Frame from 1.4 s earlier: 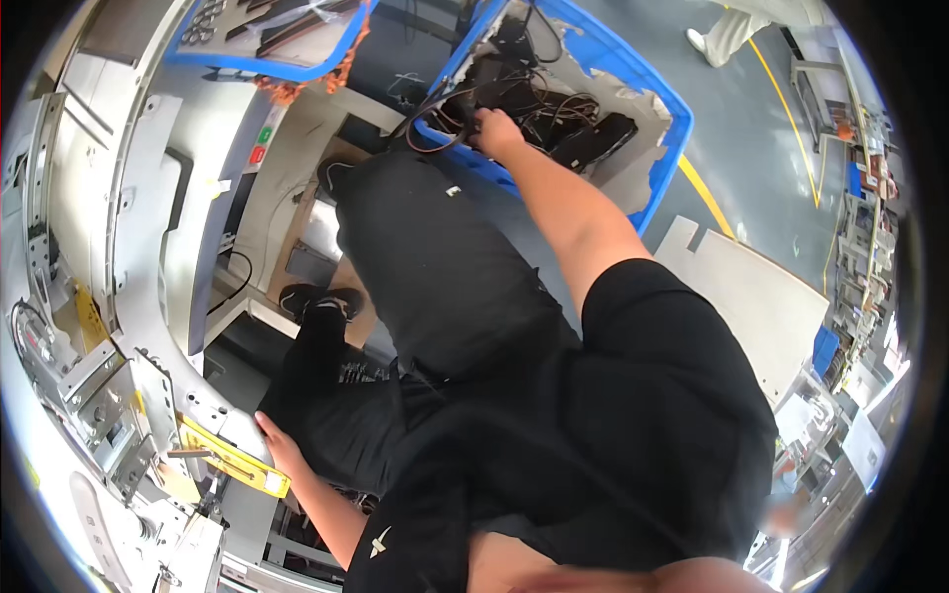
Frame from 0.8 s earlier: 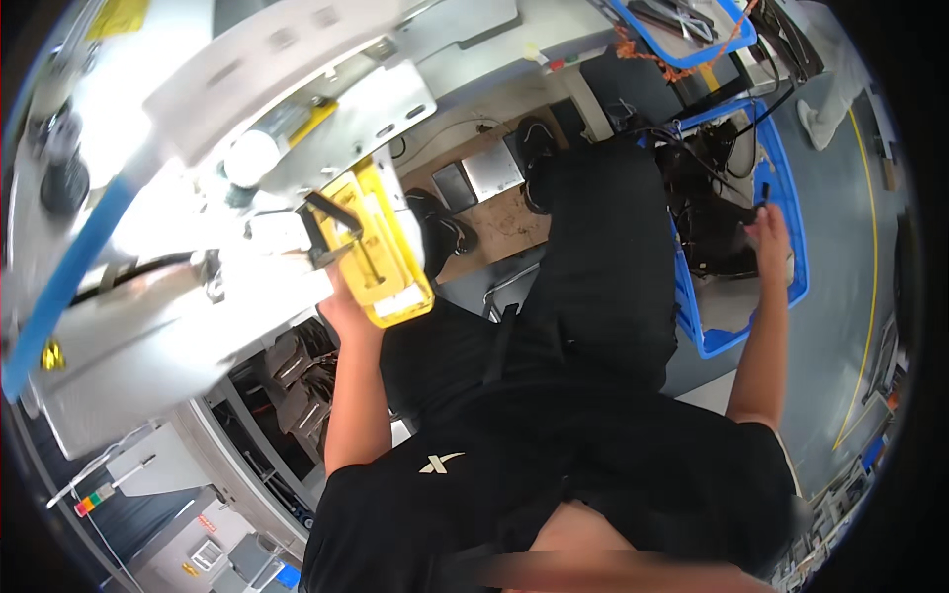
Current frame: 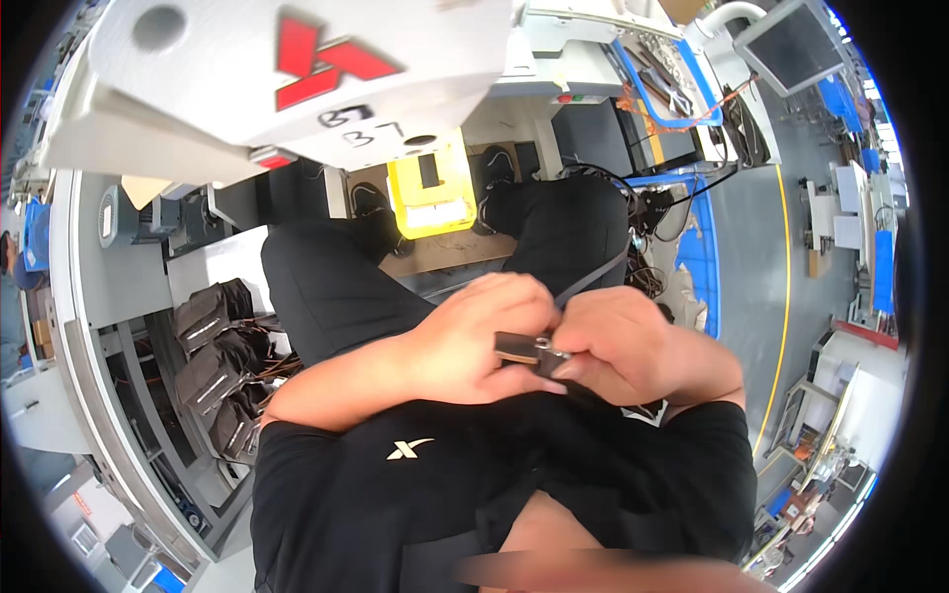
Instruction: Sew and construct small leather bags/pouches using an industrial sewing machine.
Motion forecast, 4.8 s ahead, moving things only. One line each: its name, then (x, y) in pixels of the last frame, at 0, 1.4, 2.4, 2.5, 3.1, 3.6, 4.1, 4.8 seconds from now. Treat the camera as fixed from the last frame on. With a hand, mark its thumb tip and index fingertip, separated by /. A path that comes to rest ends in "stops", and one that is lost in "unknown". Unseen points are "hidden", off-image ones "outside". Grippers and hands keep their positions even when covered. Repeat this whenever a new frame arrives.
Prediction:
dark brown zippered pouch: (531, 356) (426, 320) (528, 325) (524, 362) (521, 356) (489, 285) (498, 276) (497, 263)
left hand: (547, 386)/(559, 322) (285, 236)/(338, 225) (449, 330)/(443, 280) (473, 352)/(484, 273) (449, 375)/(504, 336) (448, 285)/(497, 251) (481, 290)/(500, 242) (456, 251)/(493, 229)
right hand: (559, 369)/(562, 346) (528, 284)/(499, 265) (498, 281)/(529, 273) (473, 331)/(507, 314) (458, 287)/(467, 277) (506, 319)/(525, 224) (539, 302)/(560, 236) (544, 283)/(566, 266)

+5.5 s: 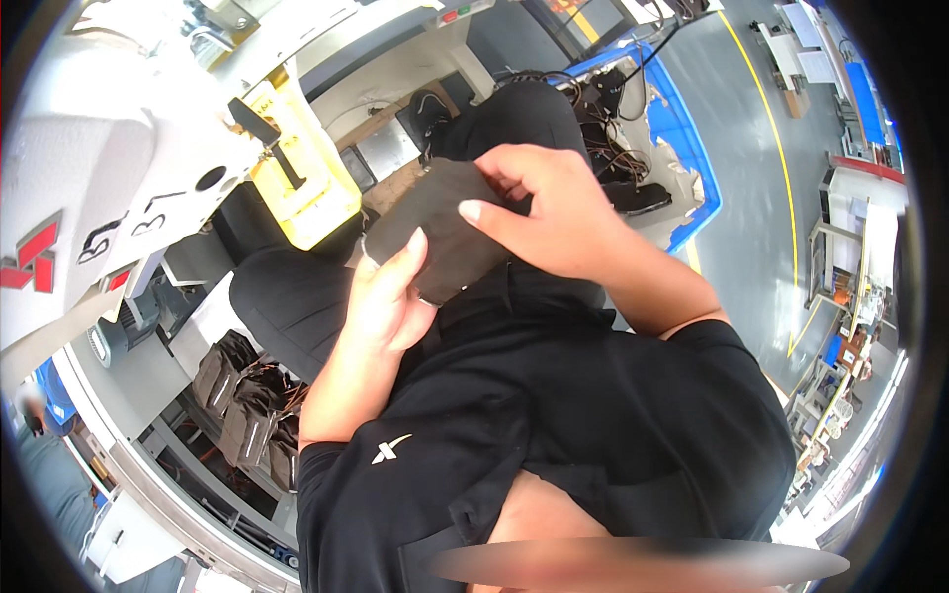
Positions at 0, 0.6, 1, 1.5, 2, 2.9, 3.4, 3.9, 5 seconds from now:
dark brown zippered pouch: (442, 230) (511, 279) (506, 285) (366, 246) (348, 205) (341, 237) (349, 249) hidden hidden
left hand: (413, 233)/(433, 193) (511, 322)/(519, 252) (480, 323)/(476, 294) (296, 229)/(301, 232) (251, 189)/(240, 168) (233, 214)/(236, 207) (229, 214)/(232, 210) (249, 222)/(254, 220) (253, 236)/(268, 235)
right hand: (473, 217)/(472, 166) (444, 278)/(465, 236) (443, 270)/(458, 224) (362, 176)/(393, 174) (328, 124)/(349, 131) (316, 154)/(334, 149) (310, 162)/(337, 163) (321, 158)/(345, 159) (326, 169)/(329, 170)

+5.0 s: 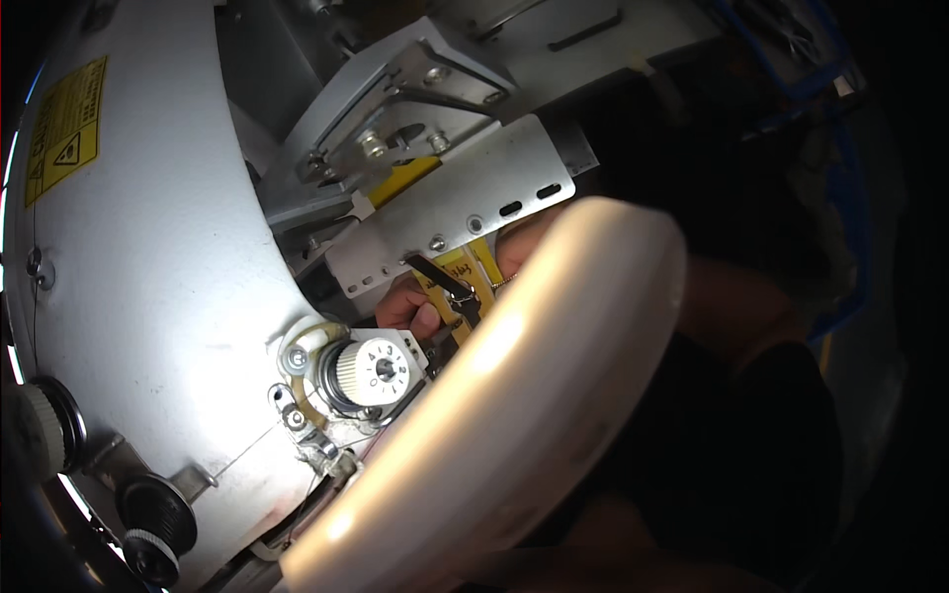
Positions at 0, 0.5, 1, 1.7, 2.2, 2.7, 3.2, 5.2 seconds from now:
dark brown zippered pouch: hidden (503, 326) (515, 345) (529, 361) (530, 348) (530, 335) (534, 337) (522, 333)
left hand: (426, 312)/(441, 305) (423, 317)/(435, 313) (421, 318)/(433, 317) (426, 322)/(443, 318) (474, 379)/(482, 367) (512, 409)/(517, 398) (512, 424)/(516, 406) (521, 369)/(481, 332)
right hand: (511, 302)/(513, 293) (509, 310)/(504, 307) (510, 306)/(507, 303) (516, 305)/(528, 302) (553, 394)/(602, 362) (555, 404)/(594, 394) (551, 377)/(598, 371) (543, 345)/(586, 336)

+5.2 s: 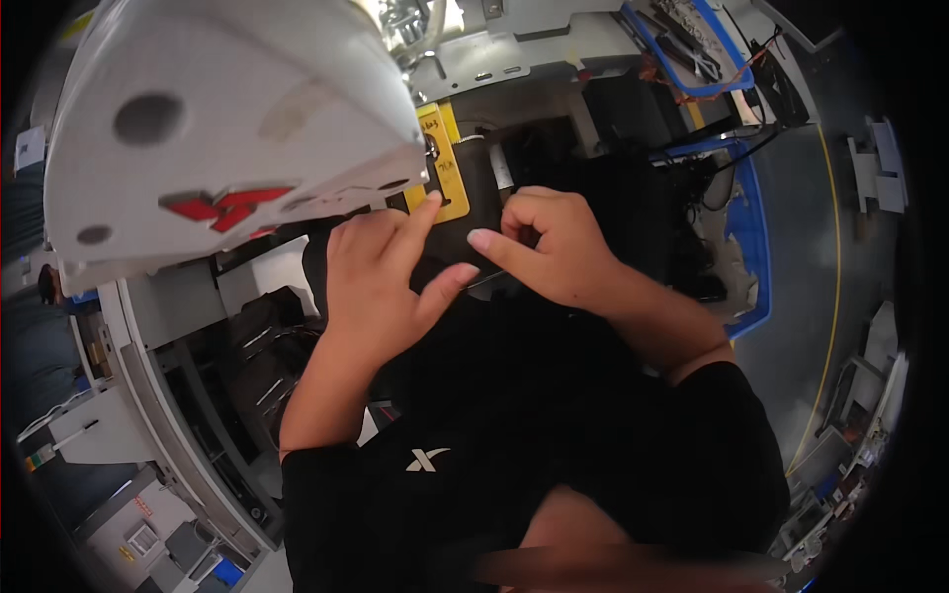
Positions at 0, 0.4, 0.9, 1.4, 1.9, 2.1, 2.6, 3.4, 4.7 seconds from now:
dark brown zippered pouch: (463, 222) (464, 229) (500, 204) (464, 253) (529, 221) (512, 215) (358, 200) (337, 189) (345, 194)
left hand: (455, 268)/(426, 214) (439, 262)/(436, 295) (417, 194)/(455, 195) (322, 394)/(444, 310) (404, 318)/(416, 267) (375, 260)/(388, 237) (385, 205)/(383, 191) (370, 195)/(356, 198) (371, 197)/(371, 200)
right hand: (483, 229)/(519, 234) (499, 248)/(533, 268) (530, 154)/(501, 165) (602, 359)/(529, 293) (490, 266)/(468, 235) (454, 280)/(425, 256) (500, 189)/(469, 167) (478, 191)/(464, 169) (491, 178)/(472, 156)

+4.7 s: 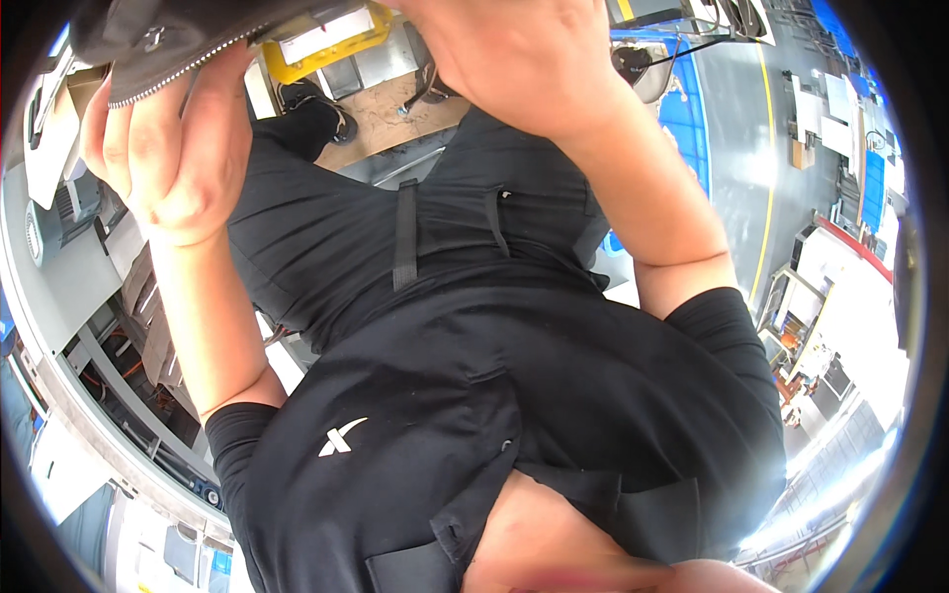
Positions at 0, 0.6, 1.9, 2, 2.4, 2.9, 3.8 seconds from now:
dark brown zippered pouch: (185, 33) (200, 23) (330, 59) (343, 58) (355, 65) (360, 66) (345, 72)
left hand: (230, 46)/(226, 41) (238, 52)/(241, 45) (353, 144)/(310, 84) (345, 137)/(317, 95) (351, 143)/(320, 109) outside outside
right hand: outside outside (404, 68)/(449, 64) (404, 52)/(456, 55) (406, 45)/(449, 61) outside (382, 23)/outside

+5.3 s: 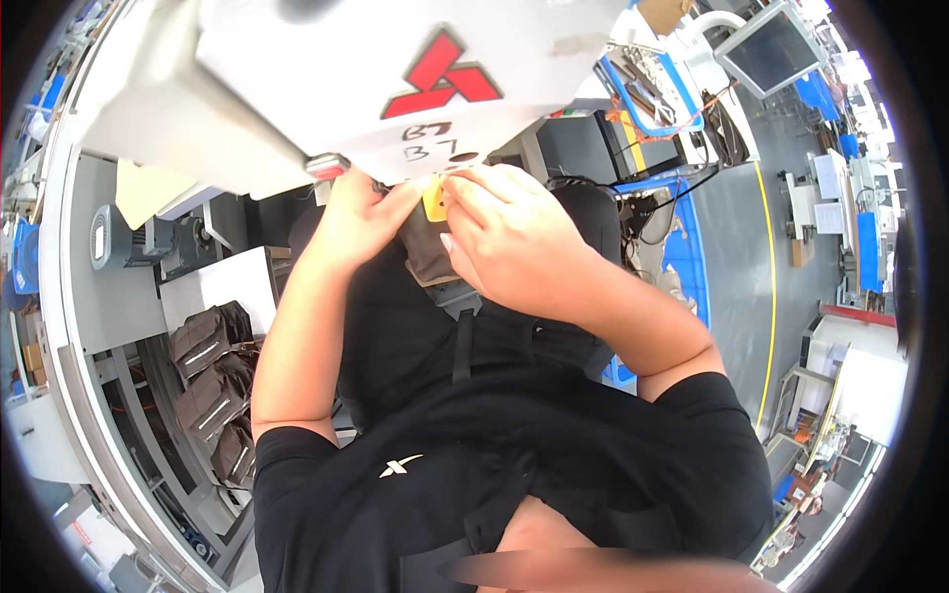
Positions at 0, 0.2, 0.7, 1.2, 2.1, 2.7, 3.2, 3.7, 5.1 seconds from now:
dark brown zippered pouch: (430, 245) (427, 249) (426, 250) (421, 238) (424, 215) (424, 249) (424, 253) (420, 254) (444, 212)
left hand: (413, 181)/(418, 154) (414, 186)/(421, 160) (415, 191)/(420, 164) (395, 181)/(398, 159) (386, 166)/(380, 138) (403, 186)/(404, 154) (404, 192)/(407, 168) (400, 195)/(406, 177) (401, 209)/(389, 179)
right hand: (450, 239)/(455, 209) (453, 244)/(455, 210) (454, 249)/(454, 216) (454, 242)/(457, 206) (461, 235)/(463, 195) (451, 251)/(449, 207) (447, 255)/(448, 209) (446, 261)/(445, 215) (481, 211)/(501, 197)

